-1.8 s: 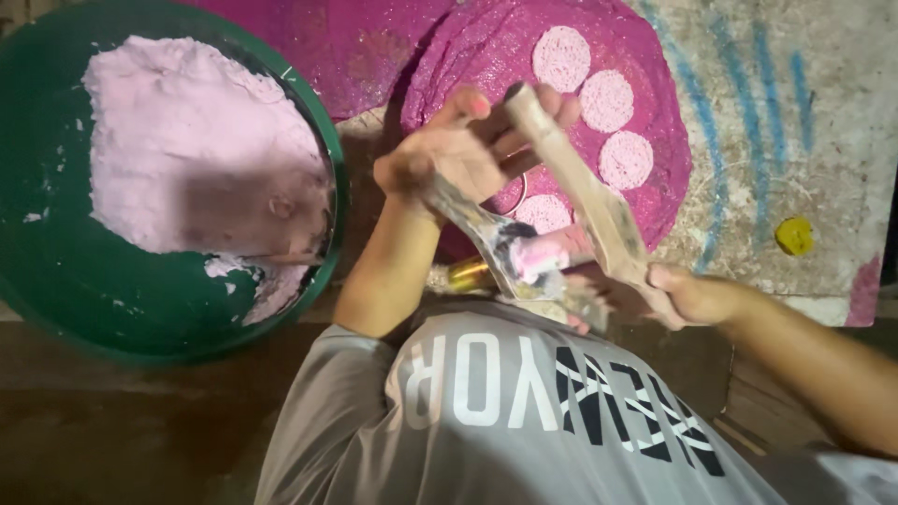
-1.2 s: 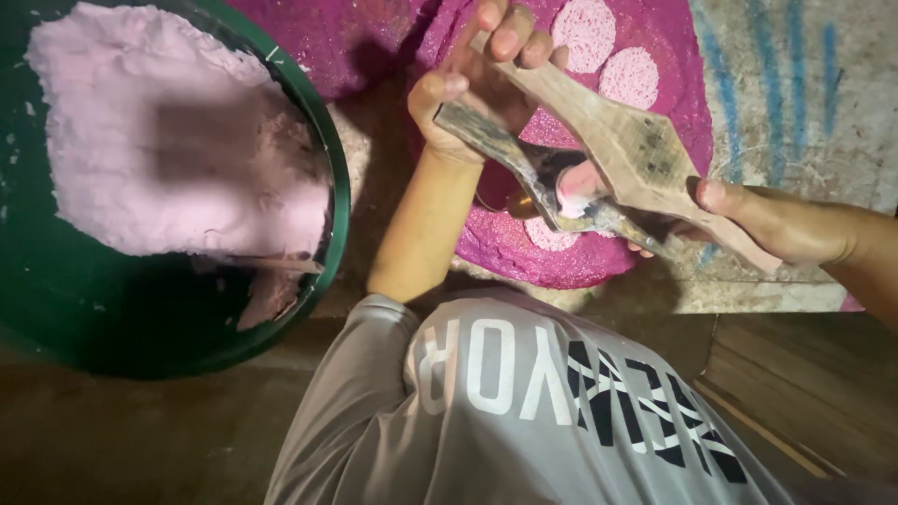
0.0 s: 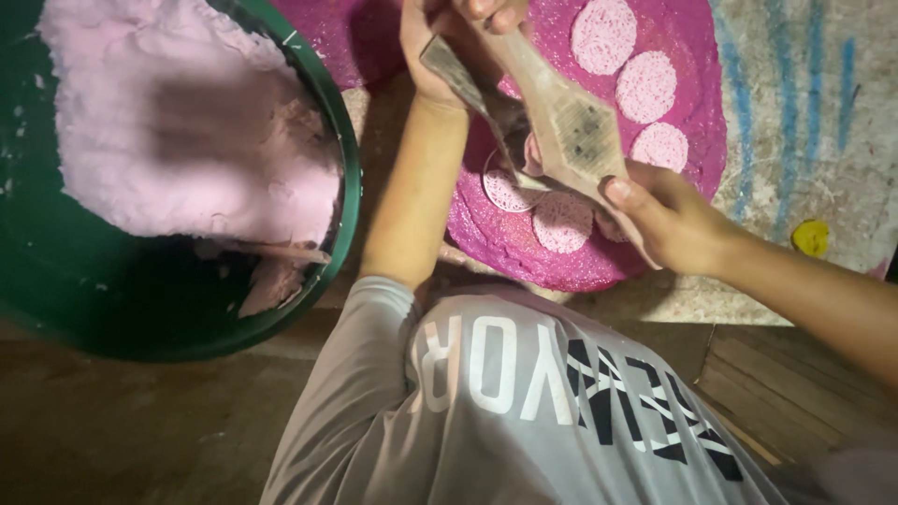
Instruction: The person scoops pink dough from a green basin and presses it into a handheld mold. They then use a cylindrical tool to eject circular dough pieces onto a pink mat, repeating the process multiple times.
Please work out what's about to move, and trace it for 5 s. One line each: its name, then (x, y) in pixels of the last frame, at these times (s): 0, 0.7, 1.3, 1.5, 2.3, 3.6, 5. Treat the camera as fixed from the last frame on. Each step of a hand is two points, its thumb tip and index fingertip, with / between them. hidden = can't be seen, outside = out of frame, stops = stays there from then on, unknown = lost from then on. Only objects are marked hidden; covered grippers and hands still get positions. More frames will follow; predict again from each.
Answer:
wooden-handled mold with brass barrel: (526, 154) (537, 156) (662, 148) (735, 164) (780, 208) (608, 118) (634, 92)
wooden-handled plunger: (578, 135) (590, 131) (758, 186) (801, 219) (831, 252) (652, 100) (681, 100)
thin white ring: (514, 181) (514, 181) (514, 181) (524, 161) (578, 125) (581, 136) (581, 136)
left hand: outside/(463, 6) outside (512, 173)/(513, 57) (515, 200)/(520, 100) (568, 163)/(590, 52) outside (570, 46)/(578, 89)
right hand: (615, 184)/(590, 191) (623, 173)/(599, 208) (727, 258)/(693, 184) (766, 285)/(738, 193) (770, 312)/(733, 264) (680, 134)/(667, 160) (705, 143)/(674, 153)

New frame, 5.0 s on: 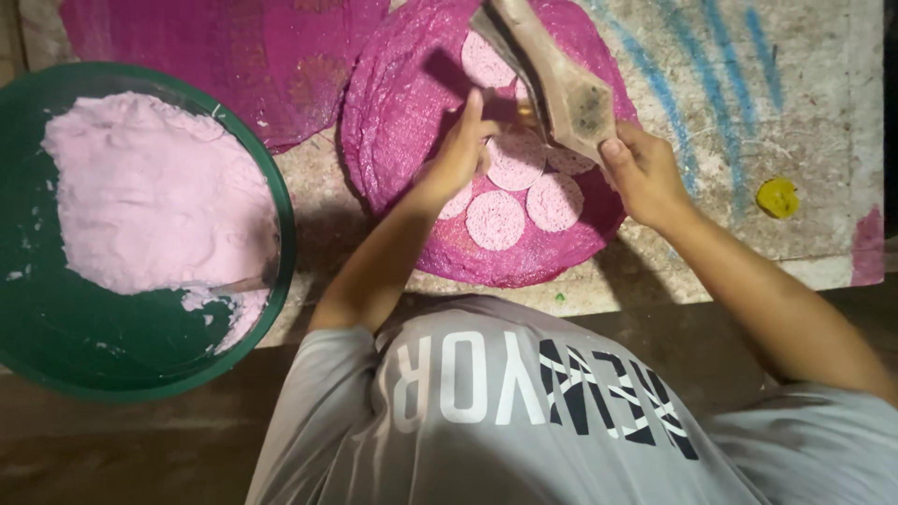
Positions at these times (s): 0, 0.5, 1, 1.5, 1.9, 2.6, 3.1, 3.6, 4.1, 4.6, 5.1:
wooden-handled mold with brass barrel: (539, 112) (652, 148) (709, 185) (698, 179) (449, 332) (112, 450) (124, 371) (82, 391) (68, 419) (32, 407) (70, 377)
wooden-handled plunger: (582, 108) (688, 163) (747, 196) (739, 192) (475, 373) (433, 383) (68, 263) outside outside outside outside
thin white ring: (514, 159) (515, 161) (521, 164) (461, 112) (439, 148) (439, 148) (432, 141) (325, 52) (444, 129) (406, 199) (406, 199)
wooden spatula: (241, 286) (241, 286) (241, 286) (241, 286) (241, 286) (241, 286) (241, 286) (241, 286) (241, 286) (266, 266) (218, 216)
left hand: (479, 88)/(508, 119) (489, 168)/(506, 131) (523, 202)/(514, 116) (481, 155)/(442, 50) (471, 350)/(481, 322) (346, 413)/(367, 376) (169, 362)/(192, 344) (145, 368)/(149, 350) (138, 389)/(126, 369) (88, 361)/(47, 367) (96, 340)/(81, 339)
right hand: (610, 140)/(599, 154) (680, 223)/(630, 207) (721, 253)/(685, 208) (681, 249)/(653, 225) (523, 381)/(516, 302) (463, 328)/(462, 311) (467, 164)/(446, 151) (303, 130)/(300, 127) (473, 155)/(460, 148) (258, 305)/(234, 286) (222, 275)/(197, 266)

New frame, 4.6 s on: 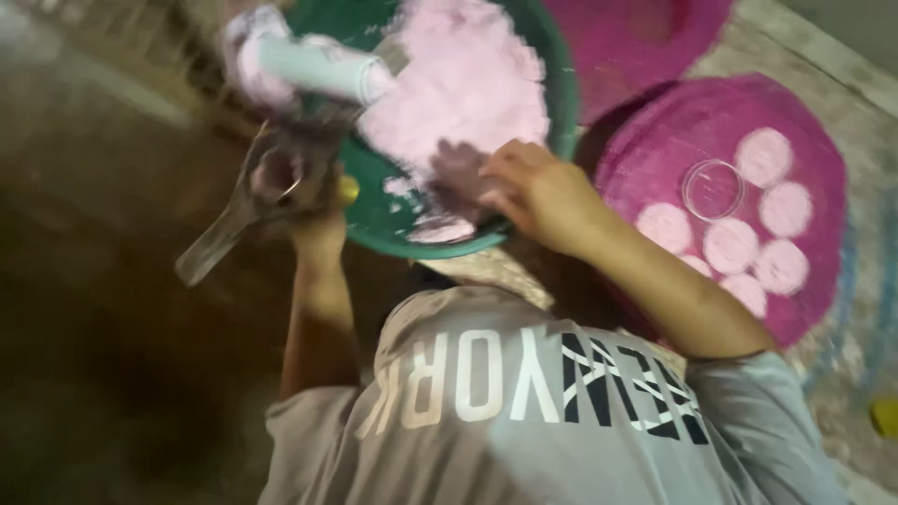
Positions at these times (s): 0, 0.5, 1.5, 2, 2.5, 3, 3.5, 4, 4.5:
wooden-handled mold with brass barrel: (278, 173) (325, 167) (308, 159) (400, 172) (366, 168) (353, 143) (348, 107) (321, 124) (291, 137)
wooden-handled plunger: (264, 56) (314, 66) (303, 62) (435, 101) (423, 80) (361, 43) outside (376, 18) (303, 41)
wooden spatula: (484, 189) (504, 126) (531, 227) (445, 173) (423, 154) (370, 101) (439, 147) (476, 118) (486, 155)
left hand: (331, 168)/(305, 154) (361, 154)/(355, 146) (354, 142)/(325, 130) (430, 183)/(417, 154) (405, 182)/(384, 152) (385, 128)/(347, 89) (384, 105)/(329, 54) (357, 160)/(355, 130) (324, 163)/(322, 138)
right hand: (498, 201)/(494, 175) (530, 152)/(502, 140) (584, 238)/(539, 221) (467, 178)/(452, 159) (486, 158)/(467, 133) (461, 171)/(414, 112) (461, 168)/(436, 126) (487, 128)/(466, 86) (494, 158)/(465, 129)

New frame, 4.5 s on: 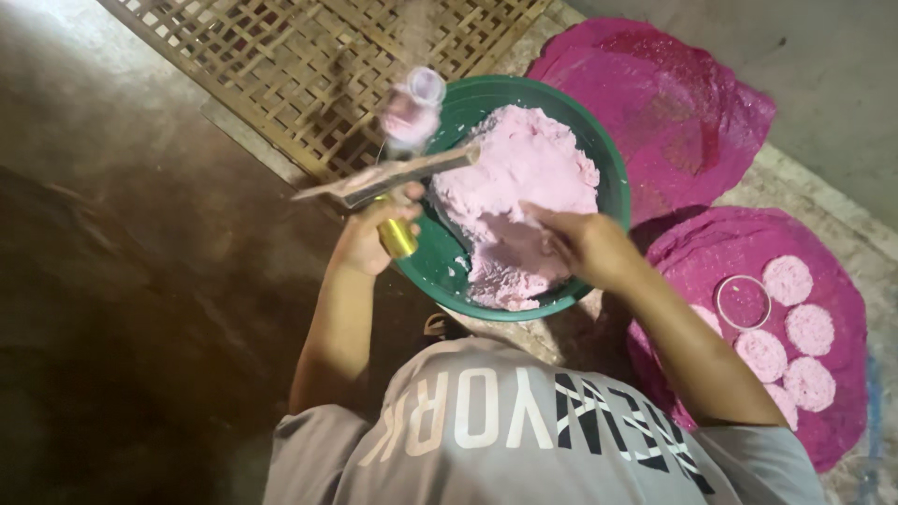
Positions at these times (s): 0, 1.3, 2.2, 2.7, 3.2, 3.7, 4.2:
wooden-handled mold with brass barrel: (376, 182) (735, 366) (783, 360) (784, 354) (744, 337) (739, 314) (754, 321)
wooden-handled plunger: (411, 112) (802, 417) (847, 397) (847, 365) (786, 347) (780, 324) (796, 329)
wooden spatula: (540, 236) (559, 272) stops
round pink mesh mat: (748, 337) (794, 319) (797, 327) stops
left hand: (397, 210)/(399, 190) (734, 396)/(738, 378) (691, 286)/(672, 233) (768, 213)/(796, 239) (721, 218)/(733, 239) (732, 200)/(741, 224) (740, 211)/(745, 234)
right hand: (548, 240)/(528, 210) (802, 494)/(773, 406) (858, 461)/(776, 402) (869, 412)/(791, 433) (813, 378)/(765, 428) (801, 357)/(764, 377) (815, 362)/(783, 407)

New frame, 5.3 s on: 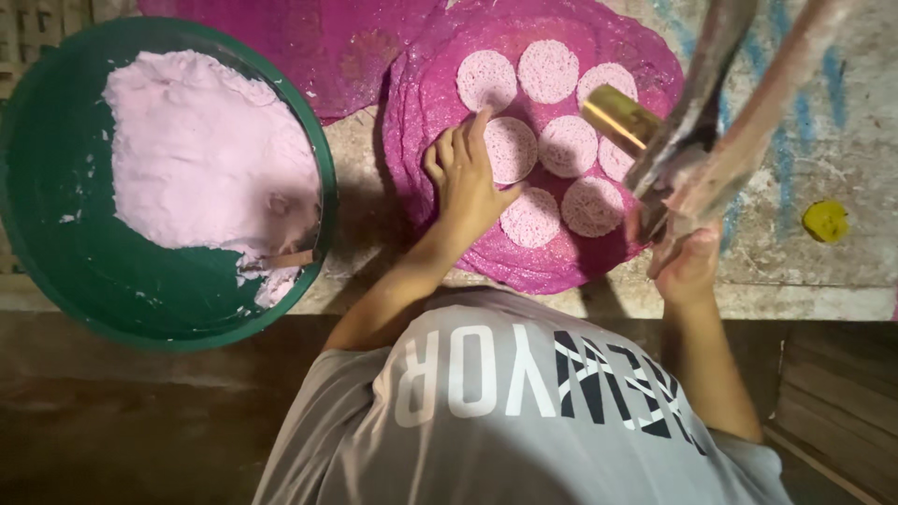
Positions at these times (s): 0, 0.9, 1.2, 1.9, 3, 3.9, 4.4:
wooden-handled mold with brass barrel: (673, 161) (714, 162) (711, 164) (529, 135) (436, 119) (423, 185) outside
wooden-handled plunger: (723, 168) (756, 189) (754, 179) (570, 124) (459, 93) (477, 125) outside
thin white ring: (505, 150) (480, 195) (479, 192) (438, 158) stops
round pink mesh mat: (536, 143) (536, 143) (536, 143) (534, 127) (519, 126) stops
left hand: (522, 187)/(482, 112) (492, 229)/(462, 158) (487, 228)/(447, 156) (416, 96)/(400, 70) (303, 29)/(346, 56) (390, 107)/(413, 120) (338, 454)/(374, 414)
right hand: (710, 246)/(664, 198) (748, 252)/(685, 210) (747, 248)/(684, 206) (612, 142)/(571, 179) (499, 103)/(523, 126) (547, 208)/(579, 129) outside/(422, 454)

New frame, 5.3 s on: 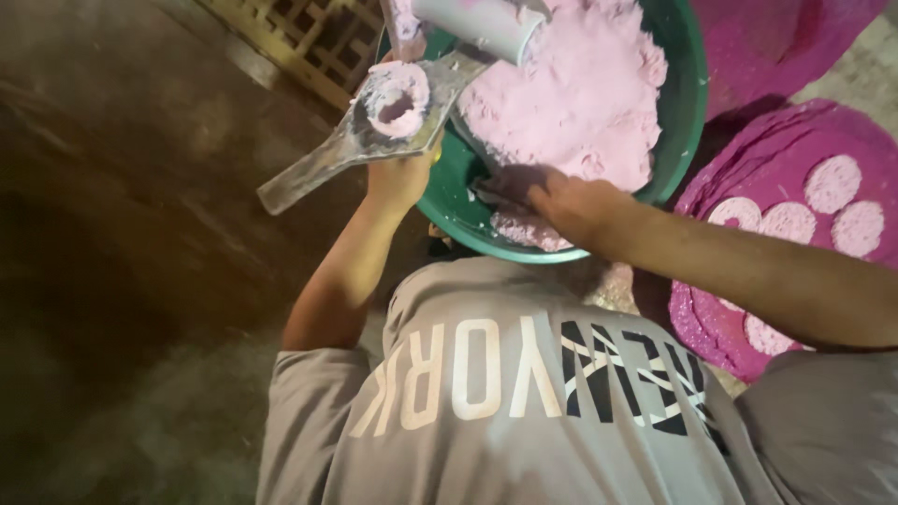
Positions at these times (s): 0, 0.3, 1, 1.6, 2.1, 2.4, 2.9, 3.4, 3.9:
wooden-handled mold with brass barrel: (396, 105) (414, 117) (412, 103) (491, 164) (428, 84) (465, 77) (465, 107) (531, 150) (687, 283)
wooden-handled plunger: (414, 17) (434, 32) (430, 20) (559, 97) outside outside outside (684, 44) (771, 358)
wooden spatula: (512, 196) (528, 190) (596, 256) (538, 173) (513, 148) (535, 136) (564, 148) (574, 175) (583, 202)
left hand: (440, 127)/(435, 116) (453, 108)/(439, 82) (459, 107)/(430, 63) (497, 157)/(512, 133) (454, 79)/(425, 21) (465, 69)/(450, 10) (454, 62)/outside (551, 198)/(571, 186) (672, 314)/(707, 263)
right hand: (555, 218)/(547, 204) (560, 202)/(575, 197) (647, 266)/(613, 253) (581, 196)/(570, 175) (553, 199)/(540, 153) (553, 161)/(553, 121) (582, 169)/(560, 137) (749, 135)/(778, 23) (750, 362)/(807, 343)

